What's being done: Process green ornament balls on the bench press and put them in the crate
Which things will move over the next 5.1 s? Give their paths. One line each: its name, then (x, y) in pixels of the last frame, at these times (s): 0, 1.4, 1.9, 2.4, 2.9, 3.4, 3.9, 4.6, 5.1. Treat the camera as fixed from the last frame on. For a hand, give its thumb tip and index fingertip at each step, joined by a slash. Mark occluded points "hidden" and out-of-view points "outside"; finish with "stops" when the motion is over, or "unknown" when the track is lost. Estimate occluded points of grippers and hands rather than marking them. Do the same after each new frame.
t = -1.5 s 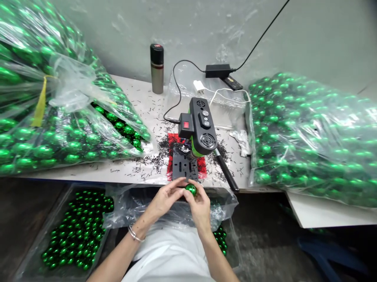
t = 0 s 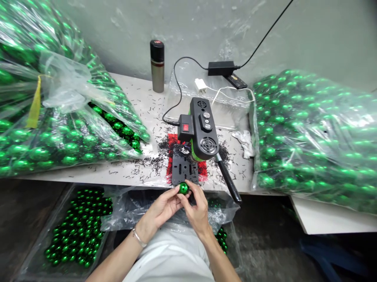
green ornament ball: hidden hidden hidden (141, 148) (183, 165) (187, 167) (187, 164) (187, 168) (170, 203)
black press lever handle: (229, 180) (229, 180) (229, 180) (229, 180) (230, 183) (230, 186) (218, 193) (217, 193) (226, 188)
left hand: (181, 187)/(184, 187) (171, 180)/(172, 171) (148, 143)/(151, 138) (144, 146)/(148, 140) (183, 167)/(182, 159) (188, 170)/(186, 162) (190, 170)/(188, 163) (190, 170)/(188, 162) (159, 164)/(161, 157)
right hand: (182, 194)/(185, 181) (217, 221)/(217, 209) unknown

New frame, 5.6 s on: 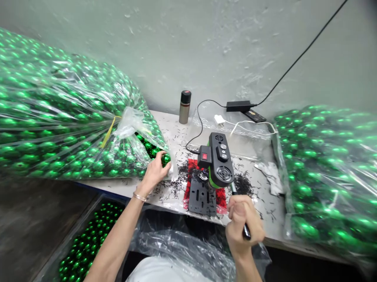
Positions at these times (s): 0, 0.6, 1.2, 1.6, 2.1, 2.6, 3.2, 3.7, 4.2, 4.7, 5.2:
green ornament ball: (166, 159) (206, 192) (204, 191) (198, 188) (198, 185) (207, 192) (206, 191) (203, 194) (189, 230) hidden hidden
green ornament ball: hidden (172, 169) (172, 169) (172, 169) (172, 169) (172, 169) (172, 169) (172, 169) (167, 163) (184, 183) (200, 188)
black press lever handle: (242, 219) (242, 219) (241, 221) (244, 221) (242, 220) (242, 221) (228, 222) (251, 211) (245, 215) (245, 217) (241, 216)
left hand: (169, 163)/(168, 157) (205, 197)/(204, 187) (202, 195)/(202, 186) (201, 194)/(201, 185) (197, 188)/(196, 181) (204, 196)/(204, 188) (205, 197)/(205, 187) (204, 199)/(203, 189) (174, 168)/(174, 166) (186, 180)/(184, 175) (202, 192)/(201, 182)
right hand: (234, 204)/(232, 222) (236, 204)/(231, 220) (235, 205)/(230, 220) (237, 204)/(232, 219) (236, 204)/(232, 221) (236, 205)/(231, 220) (226, 217)/(217, 219) (240, 200)/(234, 215) (240, 200)/(234, 218) (239, 201)/(233, 219) (236, 203)/(233, 222)

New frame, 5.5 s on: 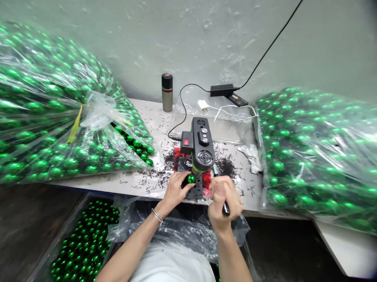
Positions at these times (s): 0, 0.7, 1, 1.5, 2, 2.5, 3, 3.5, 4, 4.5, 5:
green ornament ball: hidden hidden hidden hidden (150, 149) (180, 175) (189, 179) (191, 179) (191, 179) (189, 180) hidden
black press lever handle: (222, 197) (209, 202) (231, 192) (224, 196) (221, 196) (220, 197) (220, 199) (213, 204) (212, 203) (228, 193) (224, 194)
left hand: (193, 182)/(192, 173) (193, 182)/(192, 173) (193, 188)/(191, 177) (152, 154)/(153, 151) (155, 148)/(152, 143) (182, 173)/(182, 169) (191, 182)/(190, 173) (195, 183)/(192, 173) (194, 182)/(192, 174) (192, 185)/(190, 175) (150, 158)/(151, 154)
right hand: (217, 186)/(213, 202) (206, 197)/(201, 201) (221, 180)/(216, 198) (218, 184)/(213, 200) (216, 186)/(211, 202) (215, 186)/(211, 201) (215, 187)/(211, 203) (211, 196)/(204, 203) (212, 198)/(203, 203) (221, 182)/(214, 197) (219, 184)/(212, 199)

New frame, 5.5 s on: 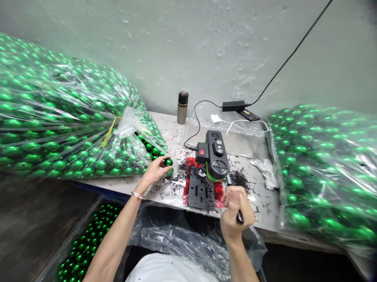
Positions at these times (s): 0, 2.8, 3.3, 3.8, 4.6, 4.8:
green ornament ball: hidden (183, 180) (201, 184) (204, 188) (203, 185) (203, 185)
black press lever handle: (236, 206) (240, 202) (240, 202) (240, 202) (227, 212) (226, 212)
left hand: (172, 166)/(170, 157) (181, 180)/(182, 178) (203, 188)/(200, 181) (207, 193)/(205, 185) stops

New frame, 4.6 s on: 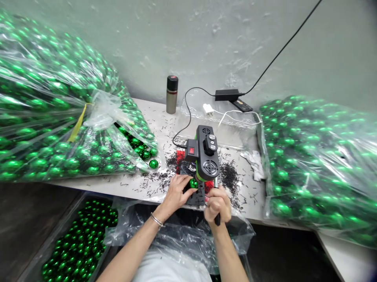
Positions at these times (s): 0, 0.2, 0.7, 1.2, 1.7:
green ornament ball: (193, 183) (193, 183) (192, 186) (172, 233) hidden
green ornament ball: (153, 164) (153, 164) (153, 164) (154, 163) (169, 173)
black press lever handle: (217, 210) (216, 210) (225, 208) stops
left hand: (196, 189)/(195, 180) (196, 189)/(195, 180) (196, 189)/(195, 179) (158, 165)/(157, 160) (169, 175)/(170, 166)
right hand: (215, 203)/(207, 205) (215, 204)/(206, 204) (221, 197)/(213, 206) (222, 191)/(216, 207) (221, 192)/(216, 206)

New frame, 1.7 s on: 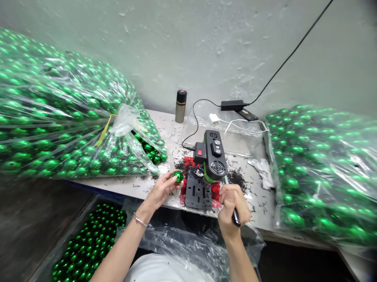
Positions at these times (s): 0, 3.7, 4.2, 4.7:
green ornament ball: hidden (162, 162) (186, 187) (195, 198)
black press lever handle: (233, 208) (238, 201) stops
left hand: (178, 177)/(179, 170) (160, 162)/(164, 156) (184, 190)/(186, 179) (193, 207)/(194, 187)

